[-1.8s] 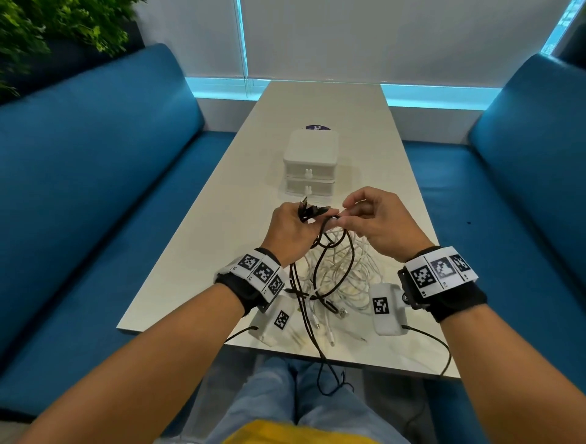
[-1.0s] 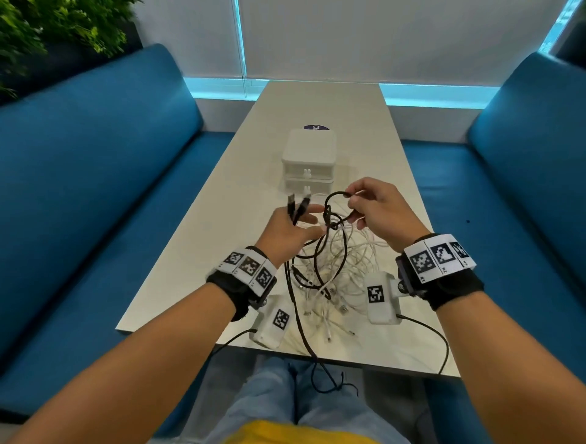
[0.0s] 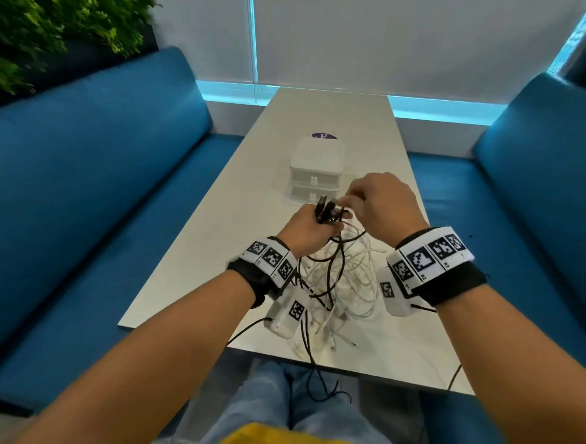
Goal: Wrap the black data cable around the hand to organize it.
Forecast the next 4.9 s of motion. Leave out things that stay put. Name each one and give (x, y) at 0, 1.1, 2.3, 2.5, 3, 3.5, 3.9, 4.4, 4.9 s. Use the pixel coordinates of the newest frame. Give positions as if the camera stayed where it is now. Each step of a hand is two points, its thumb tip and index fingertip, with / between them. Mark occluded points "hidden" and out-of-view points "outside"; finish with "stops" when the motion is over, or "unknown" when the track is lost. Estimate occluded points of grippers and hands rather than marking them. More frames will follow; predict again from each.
bundle of black data cables: (322, 255) (322, 246) (315, 254) (314, 256) (301, 249) (303, 250) (302, 246) (309, 242) (336, 252)
left hand: (339, 224)/(350, 220) (335, 234)/(329, 240) (325, 219)/(328, 226) (322, 220)/(323, 227) (302, 218)/(303, 224) (317, 207)/(322, 214) (311, 212)/(310, 219) (317, 226)/(318, 221) (361, 237)/(358, 242)
right hand: (339, 194)/(347, 204) (365, 149)/(367, 157) (342, 277)/(346, 269) (358, 262)/(352, 262) (413, 184)/(406, 187) (323, 231)/(328, 203) (341, 198)/(338, 201) (381, 151)/(375, 155) (387, 105)/(381, 115)

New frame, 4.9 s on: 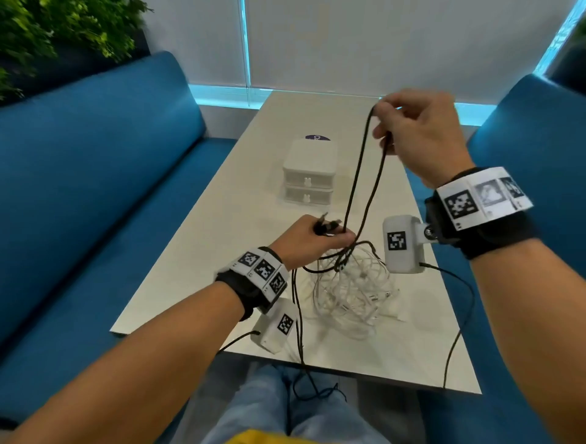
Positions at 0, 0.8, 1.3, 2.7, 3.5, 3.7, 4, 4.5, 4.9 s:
bundle of black data cables: (330, 252) (315, 239) (309, 245) (305, 252) (329, 250) (323, 262) (322, 265) (466, 298) (529, 414)
left hand: (354, 236)/(352, 241) (339, 213)/(333, 219) (331, 217)/(320, 225) (331, 208)/(338, 216) (349, 147)/(366, 179) (350, 172)/(362, 205) (350, 200)/(356, 203) (559, 284)/(543, 289) outside
right hand: (376, 104)/(371, 114) (341, 180)/(344, 190) (370, 144)/(359, 111) (354, 206)/(354, 185) (366, 287)/(357, 277) (356, 270)/(366, 245) (380, 232)/(379, 248) outside outside

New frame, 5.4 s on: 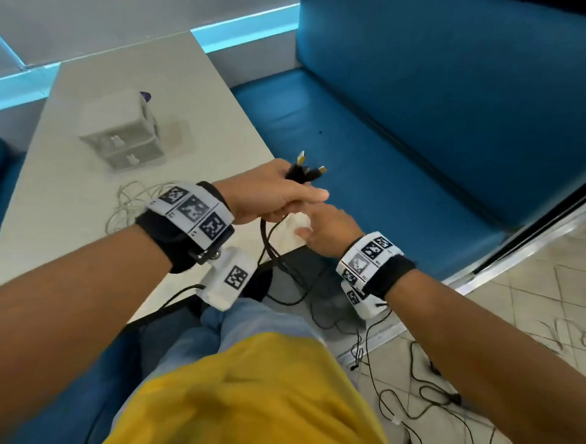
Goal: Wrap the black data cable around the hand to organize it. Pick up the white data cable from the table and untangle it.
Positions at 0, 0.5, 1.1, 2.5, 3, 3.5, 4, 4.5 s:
bundle of black data cables: (273, 238) (258, 242) (314, 215) (180, 226) (92, 214) (116, 241) (132, 301) (129, 309)
tangled pile of white cables: (136, 203) (136, 203) (136, 203) (136, 203) (136, 203) (136, 203) (141, 223) (135, 227)
left hand: (327, 195)/(297, 198) (301, 184)/(265, 196) (342, 147)/(321, 186) (181, 175)/(179, 173) (4, 146)/(6, 181) (64, 184)/(47, 200) (121, 234)/(118, 247) (113, 251)/(104, 257)
right hand: (296, 228)/(292, 208) (350, 232)/(354, 241) (306, 212)/(292, 220) (124, 118)/(146, 157) (97, 192)/(120, 231) (185, 211)/(188, 221) (183, 212)/(181, 217) (177, 220)/(178, 216)

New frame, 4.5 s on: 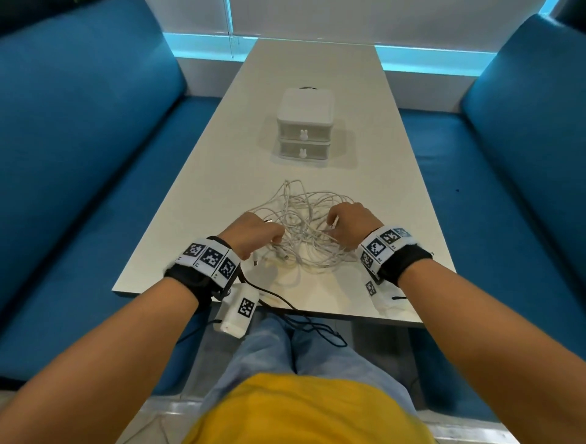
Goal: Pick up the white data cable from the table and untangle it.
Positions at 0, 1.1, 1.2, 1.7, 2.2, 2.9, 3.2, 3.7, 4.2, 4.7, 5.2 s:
bundle of black data cables: (270, 295) (294, 238) (298, 236) (301, 215) (299, 193) (303, 229) (296, 222) (281, 223) (258, 206) (273, 197) (298, 214)
white data cable: hidden (324, 166) (327, 172) (321, 169) (313, 173) (353, 159) (300, 174) (288, 160) (262, 151) (268, 147) (336, 150)
tangled pile of white cables: (304, 225) (329, 223) (329, 223) (329, 223) (334, 214) (335, 214) (332, 214) (326, 204) (322, 212) (326, 212) (335, 207)
left hand: (279, 238)/(271, 239) (307, 154)/(318, 166) (314, 159)/(324, 162) (299, 126)/(311, 144) (312, 84)/(311, 88) (345, 161)/(341, 170) (322, 142)/(327, 153) (285, 132)/(294, 142) (260, 107)/(268, 121) (281, 93)/(289, 109) (335, 153)/(332, 148)
right hand: (327, 230)/(328, 226) (331, 170)/(330, 170) (328, 174)/(329, 178) (320, 194)/(325, 196) (329, 196)/(335, 196) (330, 132)/(338, 128) (325, 166)/(314, 154) (336, 161)/(341, 169) (362, 166)/(366, 169) (317, 161)/(332, 175) (336, 135)/(327, 136)

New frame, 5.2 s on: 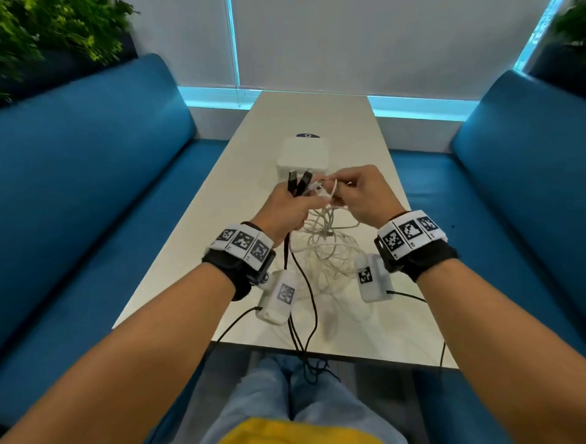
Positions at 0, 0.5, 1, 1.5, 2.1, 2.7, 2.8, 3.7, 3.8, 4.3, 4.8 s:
bundle of black data cables: (291, 255) (295, 258) (291, 267) (279, 265) (262, 231) (280, 249) (290, 258) (276, 239) (269, 230) (302, 259) (381, 296)
white data cable: (326, 197) (326, 202) (330, 208) (317, 208) (295, 168) (304, 176) (278, 190) (262, 204) (273, 188) (372, 224) (419, 370)
tangled pile of white cables: (327, 247) (330, 251) (329, 263) (324, 262) (327, 260) (323, 256) (331, 261) (332, 259) (331, 258) (348, 266) (348, 266)
left hand: (324, 200)/(322, 195) (333, 201)/(332, 198) (320, 213)/(317, 213) (303, 202)/(302, 205) (264, 141)/(274, 144) (307, 199)/(313, 175) (329, 201)/(336, 188) (279, 155)/(285, 163) (275, 144)/(282, 153) (354, 215)/(356, 212) (472, 260)/(451, 268)
right hand: (325, 184)/(317, 185) (328, 181)/(335, 179) (319, 199)/(313, 184) (324, 220)/(325, 231) (363, 234)/(361, 236) (345, 183)/(339, 188) (342, 173)/(335, 179) (358, 225)/(365, 235) (364, 238)/(369, 241) (360, 202)/(345, 197) (478, 351)/(473, 347)

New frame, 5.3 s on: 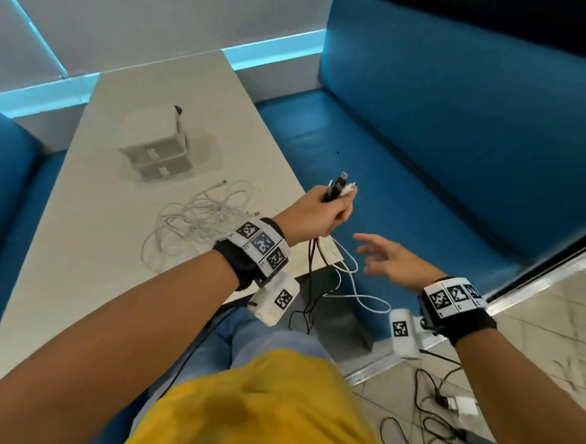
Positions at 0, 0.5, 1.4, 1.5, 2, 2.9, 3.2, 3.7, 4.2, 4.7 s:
bundle of black data cables: (315, 249) (332, 241) (323, 241) (315, 245) (284, 233) (306, 212) (328, 202) (332, 234) (284, 251) (196, 240)
white data cable: (353, 284) (355, 271) (359, 282) (359, 286) (293, 262) (312, 272) (338, 239) (350, 269) (305, 286) (243, 282)
left hand: (354, 188)/(341, 218) (371, 174)/(363, 208) (375, 169)/(357, 206) (366, 183)/(360, 214) (321, 161)/(319, 188) (323, 126)/(315, 153) (323, 112)/(317, 147) (360, 140)/(343, 175) (325, 197)/(310, 206) (206, 166)/(201, 158)
right hand: (364, 269)/(351, 241) (351, 265)/(348, 269) (364, 319)/(358, 304) (372, 289)/(366, 284) (308, 117)/(287, 124) (322, 93)/(287, 107) (347, 191)/(334, 227) (366, 293)/(361, 316) (295, 139)/(277, 164) (135, 118)/(142, 165)

